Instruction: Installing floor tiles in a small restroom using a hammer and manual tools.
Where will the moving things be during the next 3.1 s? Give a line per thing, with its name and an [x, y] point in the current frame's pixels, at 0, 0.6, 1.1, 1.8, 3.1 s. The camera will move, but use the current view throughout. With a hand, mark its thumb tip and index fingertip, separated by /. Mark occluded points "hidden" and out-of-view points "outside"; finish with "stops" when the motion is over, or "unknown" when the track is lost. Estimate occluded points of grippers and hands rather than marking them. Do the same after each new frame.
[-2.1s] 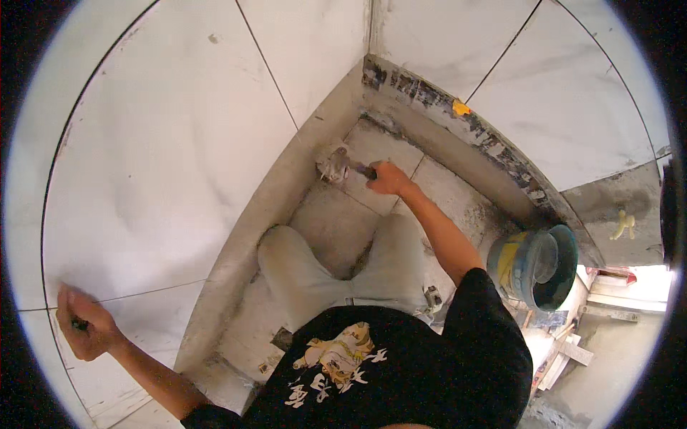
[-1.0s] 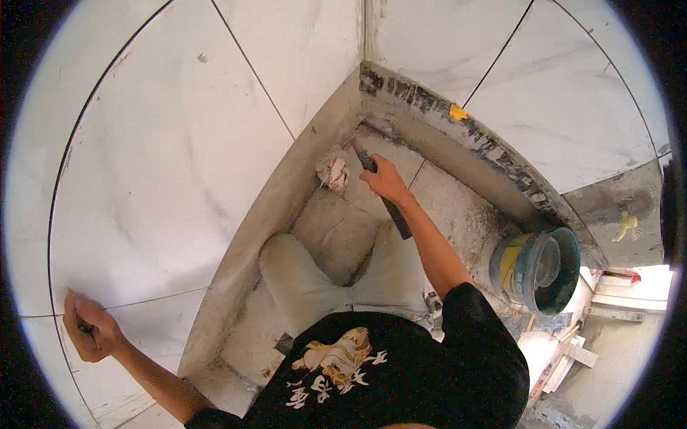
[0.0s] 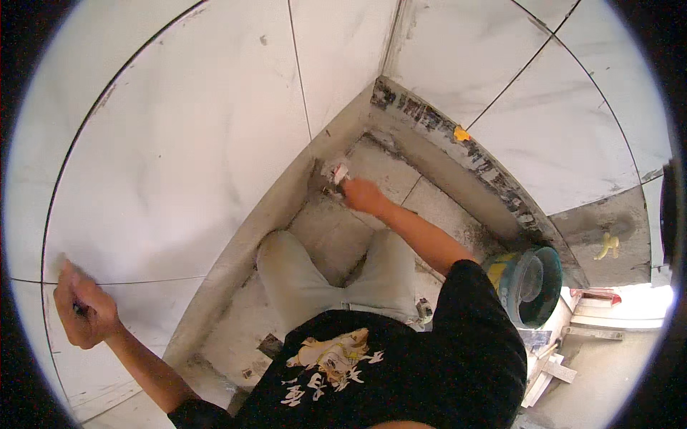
claw hammer with black handle: [341, 189] [380, 191] [352, 177] [381, 257] [389, 260]
left hand: [66, 275]/[62, 265] [69, 278]/[64, 269] [66, 277]/[61, 264] [285, 194]/[288, 199] [331, 132]/[332, 132]
right hand: [351, 198]/[349, 192] [356, 208]/[351, 199] [357, 191]/[358, 184] [383, 268]/[386, 258] [384, 270]/[392, 267]

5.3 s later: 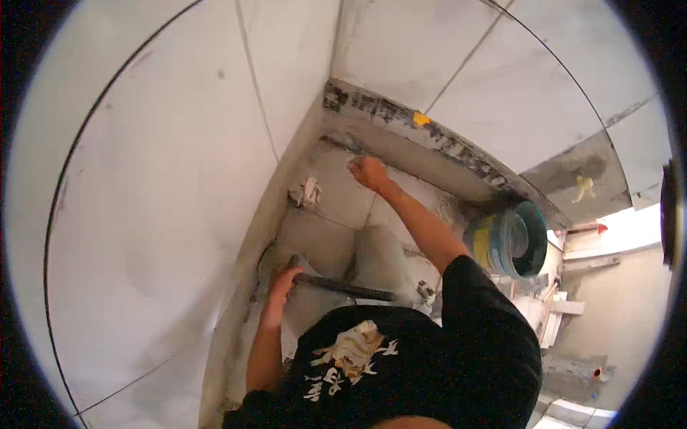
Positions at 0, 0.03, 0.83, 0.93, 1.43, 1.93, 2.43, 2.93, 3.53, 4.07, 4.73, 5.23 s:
claw hammer with black handle: [338, 286] [337, 286] [340, 286] [348, 287] [355, 283] [359, 286] [399, 267] [369, 264] [376, 259] [368, 269] [373, 265] [370, 259]
left hand: [299, 269]/[297, 274] [298, 268]/[296, 273] [316, 266]/[310, 269] [327, 264]/[321, 266] [344, 255]/[340, 257] [351, 249]/[344, 240] [323, 262]/[323, 249] [289, 312]/[295, 323] [300, 304]/[300, 315] [279, 322]/[283, 324] outside outside
right hand: [347, 159]/[350, 157] [350, 166]/[351, 166] [413, 359]/[412, 361] [405, 365]/[403, 367] [510, 378]/[507, 375] [411, 304]/[416, 295] [395, 298]/[397, 296] [365, 276]/[367, 279] [366, 267]/[369, 274] [362, 280]/[367, 286] [370, 263]/[376, 264] [368, 253]/[376, 255]

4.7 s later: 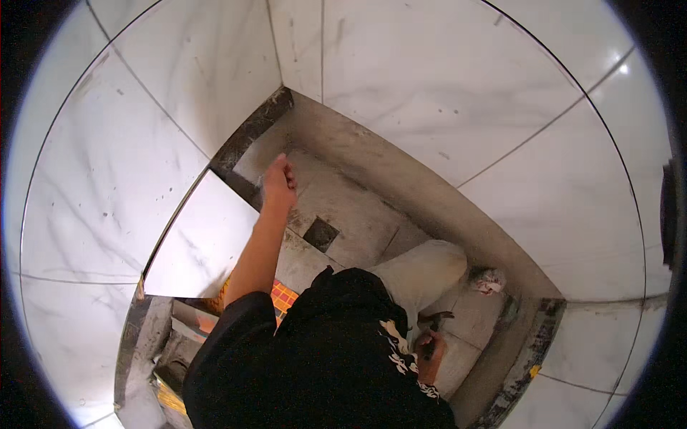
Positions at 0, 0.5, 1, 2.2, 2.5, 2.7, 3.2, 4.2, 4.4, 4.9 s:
claw hammer with black handle: [432, 335] [431, 332] [449, 300] [420, 231] [379, 223] [365, 217] [330, 206] [342, 206] stops
left hand: [282, 157]/[284, 163] [252, 137]/[255, 136] [265, 138]/[265, 133] [271, 125]/[273, 128] [268, 129]/[272, 134] [270, 128]/[274, 131] [284, 206]/[279, 211] [267, 230]/[260, 217] [268, 231]/[264, 219] [276, 230]/[276, 241]
right hand: [434, 332]/[432, 337] [435, 331]/[435, 338] [447, 297]/[445, 302] [400, 227]/[403, 222] [388, 238]/[391, 235] [368, 236]/[372, 233] [339, 218]/[347, 218] [340, 206]/[344, 209] stops

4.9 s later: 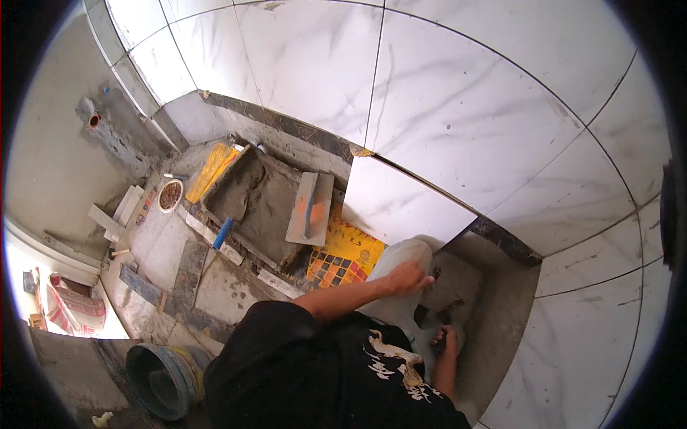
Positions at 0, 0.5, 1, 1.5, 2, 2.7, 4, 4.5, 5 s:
claw hammer with black handle: [443, 328] [442, 328] [441, 328] [442, 327] [461, 321] [479, 292] [477, 280] [472, 286] [474, 285]
left hand: [428, 282]/[415, 282] [415, 286]/[424, 281] [415, 278]/[431, 257] [415, 278]/[432, 261] [414, 274]/[417, 271] [418, 271]/[421, 269] [445, 209]/[458, 203] stops
right hand: [445, 326]/[444, 330] [443, 326]/[442, 329] [443, 325]/[442, 328] [446, 322]/[443, 325] [459, 321]/[455, 326] [475, 286]/[471, 293] [472, 285]/[484, 283] [467, 292]/[476, 289] [467, 297]/[478, 290]

